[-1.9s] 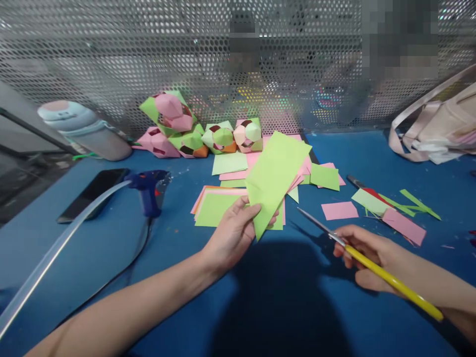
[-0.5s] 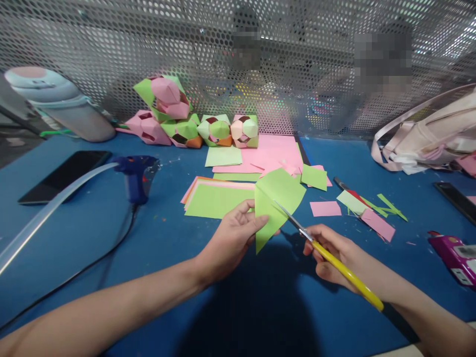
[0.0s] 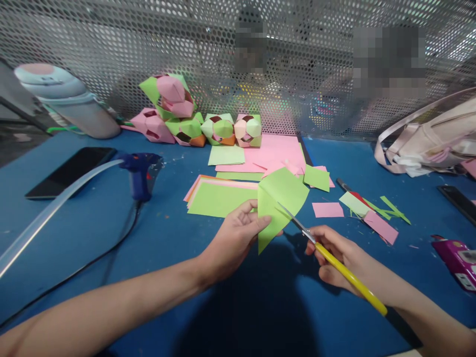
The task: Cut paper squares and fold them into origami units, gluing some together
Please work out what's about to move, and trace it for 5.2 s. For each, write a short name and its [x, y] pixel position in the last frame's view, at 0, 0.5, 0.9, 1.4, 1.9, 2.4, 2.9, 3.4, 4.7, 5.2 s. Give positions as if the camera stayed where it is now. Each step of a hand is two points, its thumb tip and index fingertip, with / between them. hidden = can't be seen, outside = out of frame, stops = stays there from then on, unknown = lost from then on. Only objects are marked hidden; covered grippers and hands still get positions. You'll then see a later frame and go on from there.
red and yellow scissors: [323, 250] [322, 250] [322, 250] [318, 248] [317, 250] [316, 252] [315, 251] [313, 252] [325, 222] [327, 224]
green paper with triangular fold: [277, 204] [276, 206] [276, 206] [278, 213] [277, 216] [280, 234] [281, 240] [252, 182] [254, 171] [254, 171]
short green paper piece: hidden hidden hidden hidden hidden hidden [282, 201] [282, 201] [282, 201] [291, 235]
left hand: [275, 216]/[273, 207] [274, 216]/[272, 206] [274, 216]/[273, 207] [278, 221]/[278, 213] [280, 224]/[279, 215] [282, 231]/[283, 228] [286, 236]/[287, 235] [258, 182]/[256, 179] [253, 223]/[258, 223] [259, 230]/[267, 214]
right hand: [314, 274]/[305, 240] [314, 271]/[306, 243] [313, 270]/[307, 245] [310, 270]/[304, 241] [304, 273]/[303, 247] [305, 274]/[302, 246] [305, 274]/[302, 248] [302, 269]/[301, 249] [331, 233]/[327, 215] [307, 233]/[312, 243]

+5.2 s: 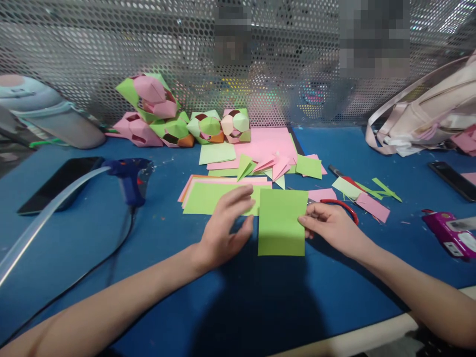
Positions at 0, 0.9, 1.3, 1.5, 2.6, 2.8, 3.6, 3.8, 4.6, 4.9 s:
short green paper piece: [282, 222] [287, 224] [287, 233] [283, 237] [278, 239] stops
left hand: [252, 220]/[257, 205] [264, 221]/[271, 217] [263, 224]/[268, 219] [259, 223]/[263, 223] [254, 228]/[261, 231] stops
right hand: [298, 219]/[304, 228] [293, 201]/[285, 201] [289, 214]/[284, 215] [291, 227]/[284, 228] [295, 244]/[284, 242] stops

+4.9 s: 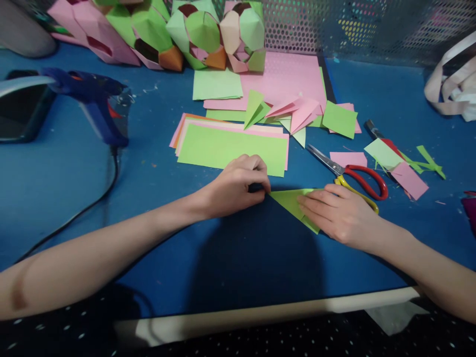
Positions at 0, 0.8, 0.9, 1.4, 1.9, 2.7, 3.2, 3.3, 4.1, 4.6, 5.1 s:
red and yellow scissors: [347, 177] [347, 177] [347, 177] [347, 177] [347, 177] [346, 178] [356, 165] [366, 164] [344, 210] stops
short green paper piece: [296, 205] [298, 205] [297, 205] [299, 203] [305, 205] [316, 184] [260, 129] [258, 128] [275, 146] [281, 153] [281, 153]
left hand: [262, 188]/[269, 194] [278, 212]/[283, 208] [281, 216]/[286, 207] [291, 234]/[291, 203] [289, 222]/[283, 198] [286, 195]/[301, 180] [269, 155]/[256, 120] [266, 152]/[252, 118] [281, 159]/[282, 136] [283, 167]/[284, 143] [282, 169]/[283, 145]
right hand: [310, 214]/[300, 210] [310, 217]/[301, 210] [311, 218]/[301, 210] [314, 212]/[306, 201] [331, 203]/[324, 194] [358, 191]/[351, 177] [362, 180]/[359, 154] [362, 185]/[355, 148] [331, 227]/[324, 197] [329, 227]/[324, 200] [330, 225]/[324, 201]

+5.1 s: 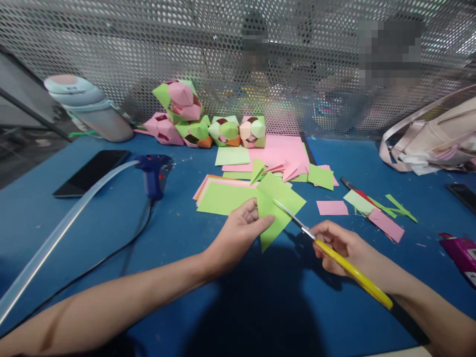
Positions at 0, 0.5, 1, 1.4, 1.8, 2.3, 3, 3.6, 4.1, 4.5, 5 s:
red and yellow scissors: [324, 248] [324, 248] [318, 249] [315, 251] [315, 251] [316, 237] [317, 237] [328, 230] [330, 224] [333, 219] [327, 225]
short green paper piece: [275, 206] [275, 209] [281, 224] [282, 234] [281, 244] [257, 196] [256, 168] [276, 177] stops
small green paper strip: hidden hidden hidden hidden [284, 230] [284, 230] [284, 230] [286, 234] [292, 220] [339, 209] [339, 209]
long green paper sheet: [231, 199] [231, 199] [231, 199] [231, 199] [231, 199] [231, 199] [231, 199] [231, 199] [231, 199] [231, 199] [249, 213]
left hand: [277, 216]/[277, 199] [277, 217]/[278, 200] [286, 231]/[288, 211] [289, 235]/[295, 217] [291, 240]/[295, 229] [264, 192]/[261, 186] [253, 176]/[252, 164] [275, 219]/[280, 212] [282, 223]/[289, 219] [298, 207]/[301, 201] [261, 224]/[263, 202]
right hand: [314, 260]/[311, 241] [314, 262]/[314, 243] [311, 267]/[308, 243] [307, 270]/[306, 243] [304, 265]/[306, 244] [320, 243]/[311, 229] [323, 242]/[313, 227] [334, 239]/[327, 223] unknown

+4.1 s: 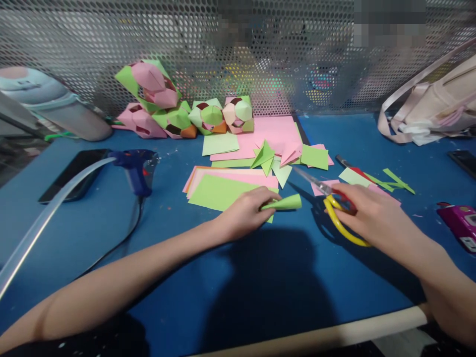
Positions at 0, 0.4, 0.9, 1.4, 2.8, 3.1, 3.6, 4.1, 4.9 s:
small green paper strip: [285, 203] [332, 190] stops
long green paper sheet: [229, 195] [229, 195] [234, 201] [233, 204] [311, 263] [308, 238] [296, 255] [289, 258] [289, 262]
left hand: [274, 208]/[281, 203] [289, 190]/[292, 184] [254, 210]/[255, 188] [247, 194]/[251, 195] [273, 211]/[269, 213] [268, 215]/[265, 213] [259, 215]/[263, 219] stops

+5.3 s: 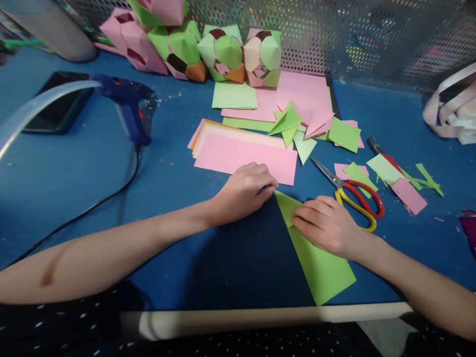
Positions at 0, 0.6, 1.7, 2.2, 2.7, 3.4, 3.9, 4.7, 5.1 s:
long green paper sheet: [317, 248] [315, 253] [317, 256] [316, 256] [316, 257] [316, 257] [316, 257] [319, 252] [328, 246]
left hand: [273, 185]/[276, 190] [272, 184]/[275, 188] [280, 222]/[287, 215] [283, 220]/[284, 214] [285, 224]/[292, 216] [284, 222]/[288, 215] [285, 220]/[286, 216] [293, 223]/[285, 197] [294, 220]/[300, 206]
right hand: [301, 225]/[292, 222] [301, 230]/[292, 224] [303, 233]/[297, 225] [303, 234]/[302, 231] [303, 231]/[302, 230] [303, 232]/[303, 233] [299, 224]/[288, 205] [316, 228]/[331, 219] [354, 208]/[355, 206]

